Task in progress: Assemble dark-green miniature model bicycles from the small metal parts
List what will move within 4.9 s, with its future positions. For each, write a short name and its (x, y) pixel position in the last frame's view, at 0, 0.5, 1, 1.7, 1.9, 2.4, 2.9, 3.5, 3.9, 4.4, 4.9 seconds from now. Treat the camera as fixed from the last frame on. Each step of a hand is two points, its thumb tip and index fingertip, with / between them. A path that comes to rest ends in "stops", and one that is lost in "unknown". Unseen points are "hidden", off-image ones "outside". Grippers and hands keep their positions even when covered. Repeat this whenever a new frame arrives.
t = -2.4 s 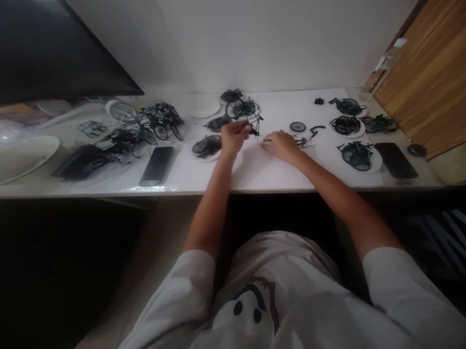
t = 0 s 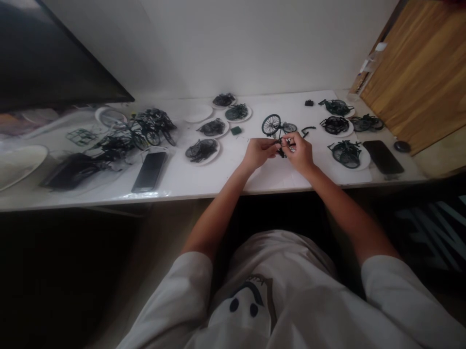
dark-green miniature bicycle with one wheel: (280, 130) (278, 129) (279, 129) (269, 126) (269, 126) (269, 126) (269, 127) (270, 127) (277, 130) stops
small dark screwdriver: (291, 143) (291, 142) (292, 142) (314, 128) (312, 138) (311, 143) (310, 144) (305, 137) (294, 139) (291, 142) (291, 143)
left hand: (283, 146)/(281, 144) (281, 145)/(279, 142) (282, 146)/(280, 140) (274, 136)/(270, 134) (273, 135)/(270, 133) (274, 137)/(270, 134) (274, 137)/(270, 135) (275, 139)/(272, 136) (282, 143)/(278, 139) stops
right hand: (283, 142)/(281, 139) (279, 140)/(281, 139) (280, 139)/(282, 139) (303, 122)/(304, 128) (303, 140)/(303, 141) (304, 148)/(301, 147) (304, 149)/(301, 148) (298, 140)/(296, 141) (279, 134)/(282, 139) stops

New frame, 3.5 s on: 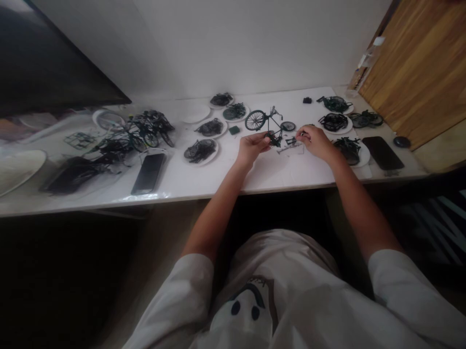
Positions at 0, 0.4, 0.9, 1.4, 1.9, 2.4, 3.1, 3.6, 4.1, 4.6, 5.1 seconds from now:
small dark screwdriver: (304, 135) (292, 137) (290, 140) (290, 141) (289, 141) (290, 142) (289, 142) (289, 142) (297, 135) (289, 142) (290, 143)
right hand: (297, 138)/(295, 139) (277, 132)/(280, 137) (276, 135)/(278, 139) (277, 135)/(278, 139) (276, 138)/(279, 142) (277, 139)/(279, 141) (275, 140)/(277, 141) (274, 141)/(278, 143) (291, 129)/(283, 126) (279, 138)/(276, 138) (280, 137)/(276, 137)

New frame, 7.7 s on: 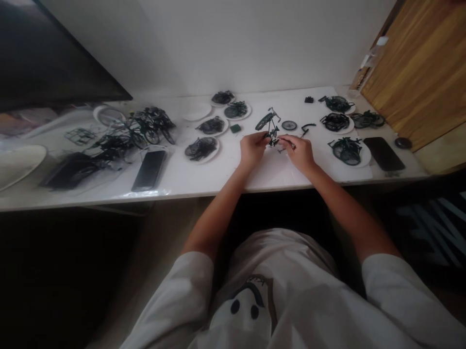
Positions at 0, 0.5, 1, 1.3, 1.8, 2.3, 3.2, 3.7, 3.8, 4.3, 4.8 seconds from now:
right hand: (279, 140)/(276, 138) (280, 139)/(282, 150) (277, 144)/(279, 140) (277, 144)/(280, 143) (280, 140)/(283, 146) (276, 144)/(279, 144) (279, 141)/(281, 142) (276, 144)/(278, 150) (276, 145)/(278, 151) (275, 132)/(277, 151) (276, 136)/(275, 146)

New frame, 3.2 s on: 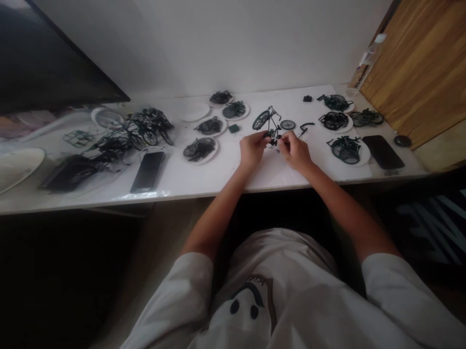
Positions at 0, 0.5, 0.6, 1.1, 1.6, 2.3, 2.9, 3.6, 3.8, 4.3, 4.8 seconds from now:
right hand: (278, 141)/(279, 141) (275, 144)/(276, 150) (274, 144)/(276, 151) (273, 132)/(275, 151) (274, 135)/(274, 146) (275, 133)/(272, 153) (272, 137)/(273, 145) (274, 133)/(273, 153) (273, 127)/(275, 149) (274, 142)/(276, 148) (275, 130)/(275, 153)

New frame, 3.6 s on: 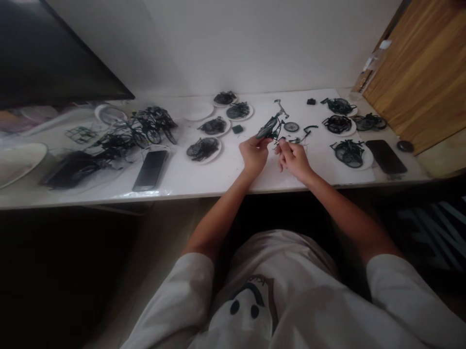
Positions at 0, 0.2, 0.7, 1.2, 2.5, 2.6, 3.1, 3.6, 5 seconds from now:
left hand: (266, 139)/(270, 136) (266, 139)/(270, 137) (267, 138)/(271, 133) (267, 140)/(271, 138) (266, 140)/(270, 137) (266, 140)/(270, 139) (267, 139)/(271, 133) (268, 140)/(271, 137) (283, 139)/(281, 138)
right hand: (279, 135)/(277, 155) (278, 129)/(279, 151) (278, 143)/(279, 150) (280, 132)/(279, 155) (279, 131)/(279, 153) (279, 131)/(279, 152) (278, 145)/(278, 149) (278, 132)/(279, 151) (280, 143)/(279, 138)

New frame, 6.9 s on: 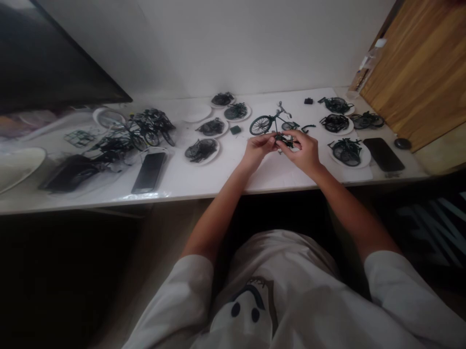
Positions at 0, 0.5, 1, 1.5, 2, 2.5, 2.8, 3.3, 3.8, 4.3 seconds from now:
right hand: (278, 143)/(280, 134) (279, 143)/(279, 135) (281, 143)/(281, 133) (282, 143)/(281, 133) (279, 147)/(279, 142) stops

